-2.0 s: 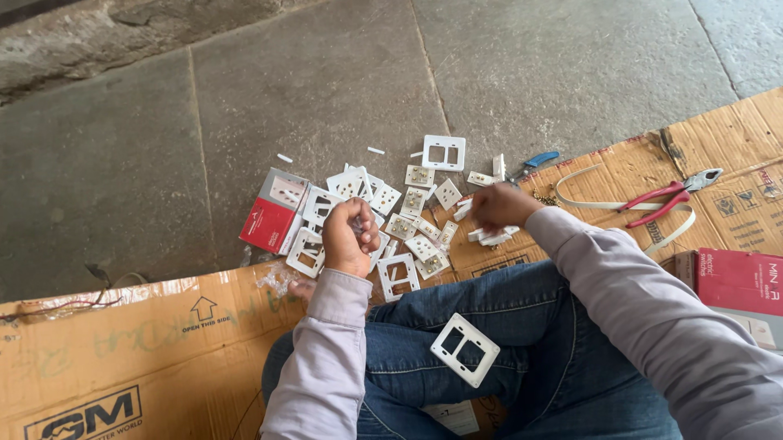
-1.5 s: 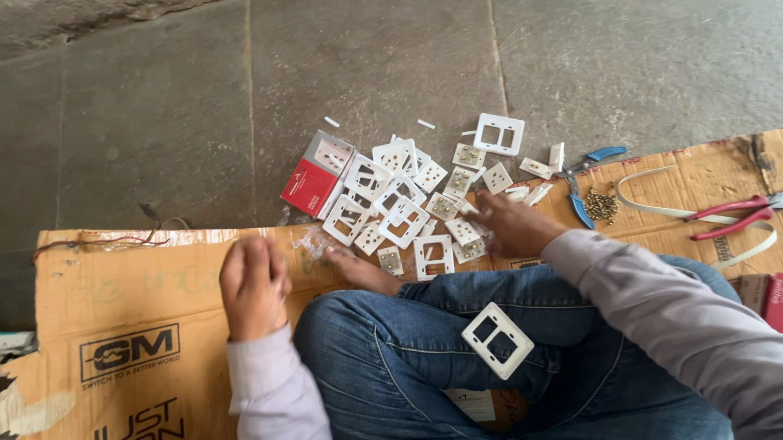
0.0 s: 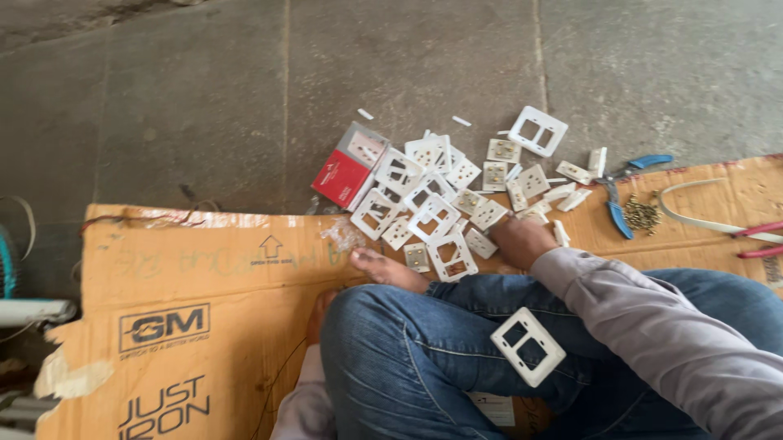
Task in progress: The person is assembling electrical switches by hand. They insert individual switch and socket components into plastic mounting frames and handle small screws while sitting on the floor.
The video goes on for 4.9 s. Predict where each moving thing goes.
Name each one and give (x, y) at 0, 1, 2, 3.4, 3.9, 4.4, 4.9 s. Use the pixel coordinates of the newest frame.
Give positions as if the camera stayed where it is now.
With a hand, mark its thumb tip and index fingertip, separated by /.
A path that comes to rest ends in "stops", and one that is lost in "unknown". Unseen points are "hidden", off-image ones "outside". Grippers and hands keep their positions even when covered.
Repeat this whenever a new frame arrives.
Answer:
white plastic mounting frame: (451, 257) (464, 214) (454, 222) (453, 250) (452, 248) stops
clear plastic wrapper: (340, 235) (332, 235) (291, 213) (306, 207) stops
clear plastic wrapper: hidden (443, 265) (378, 253) (361, 244) hidden hidden hidden
left hand: (350, 304)/(342, 295) (332, 231)/(320, 225) (294, 214)/(285, 215) (371, 230)/(371, 229) (503, 242)/(482, 226) (497, 278)/(489, 228) (486, 251)/(477, 249)
right hand: (500, 241)/(500, 240) (449, 242)/(427, 239) (382, 246)/(383, 245) (521, 266)/(513, 261) (577, 218)/(575, 210) (523, 257)/(511, 235) (525, 363)/(514, 313)

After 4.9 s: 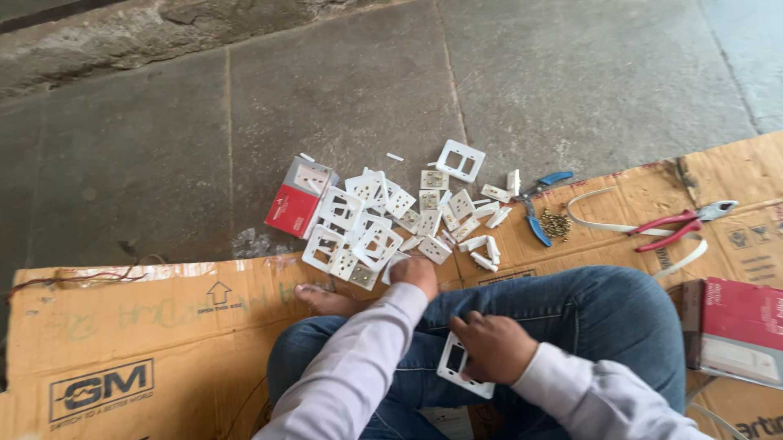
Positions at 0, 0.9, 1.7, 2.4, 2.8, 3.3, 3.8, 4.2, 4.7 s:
white plastic mounting frame: (462, 364) (424, 187) stops
white plastic mounting frame: (394, 266) hidden (444, 251) hidden hidden hidden hidden hidden hidden
handful of small brass screws: (555, 224) (555, 224) (555, 224) (556, 226) (556, 227) (560, 217) (506, 235) (444, 255) (440, 245)
left hand: (429, 271)/(422, 269) (449, 249)/(456, 244) (526, 248)/(517, 205) (419, 231)/(456, 240) (393, 228)/(443, 230) (399, 222)/(450, 226) (420, 226)/(466, 226) (414, 224)/(450, 220) (455, 231)/(461, 222)
right hand: (467, 377)/(455, 328) (529, 209)/(528, 203) (577, 232)/(585, 194) (565, 240)/(546, 221) (579, 231)/(555, 226) (564, 218)/(556, 212) (454, 267)/(443, 261) (441, 247)/(433, 236) (466, 226)/(458, 222)

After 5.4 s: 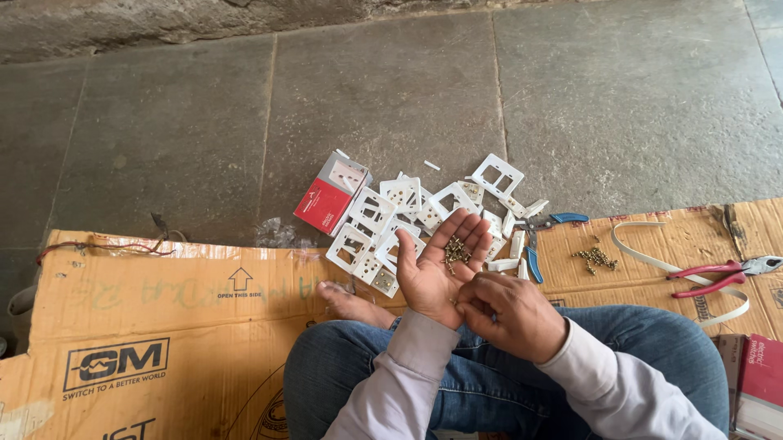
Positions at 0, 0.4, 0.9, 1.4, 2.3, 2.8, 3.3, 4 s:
handful of small brass screws: (456, 252) (454, 251) (457, 257) (462, 261) (475, 269) (477, 272) (470, 263) (450, 249)
left hand: (394, 230)/(462, 215) (390, 230)/(461, 210) (397, 232)/(466, 214) (410, 235)/(474, 223) (422, 235)/(491, 225) (419, 237)/(494, 229) (408, 236)/(480, 217) (379, 231)/(453, 204)
right hand: (469, 314)/(468, 303) (485, 272)/(487, 263) (492, 277)/(488, 268) (505, 254)/(507, 245) (498, 268)/(480, 255) (497, 278)/(478, 261) (494, 256)/(490, 247) (461, 288)/(460, 278)

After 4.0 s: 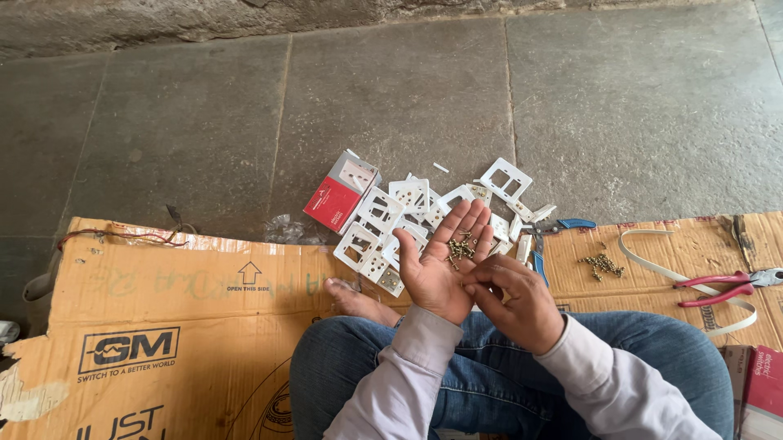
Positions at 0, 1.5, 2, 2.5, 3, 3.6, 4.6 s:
handful of small brass screws: (460, 249) (462, 246) (468, 249) (471, 254) stops
left hand: (390, 229)/(464, 205) (398, 223)/(470, 206) (406, 224)/(478, 208) (414, 226)/(484, 216) stops
right hand: (470, 288)/(469, 278) (499, 247)/(501, 241) (498, 246)/(495, 238) (505, 226)/(503, 216) (495, 244)/(496, 234) (492, 268)/(483, 250) (488, 261)/(478, 243)

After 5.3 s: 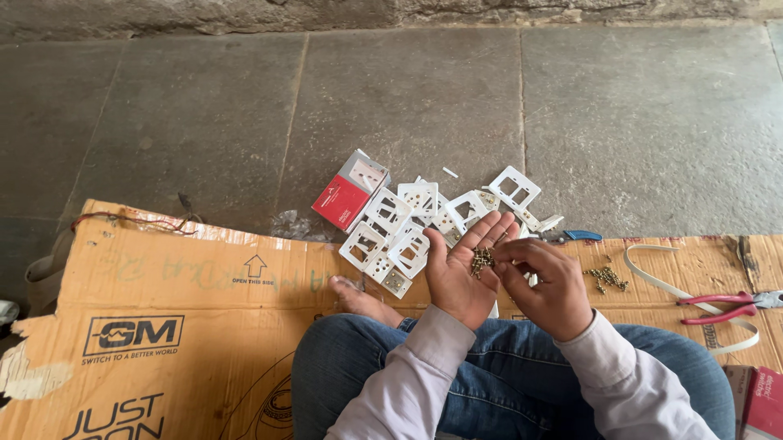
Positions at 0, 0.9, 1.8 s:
left hand: (422, 229)/(496, 215) (407, 227)/(485, 204) (410, 229)/(490, 207)
right hand: (503, 266)/(499, 256) (511, 252)/(507, 253) (520, 241)/(518, 243)

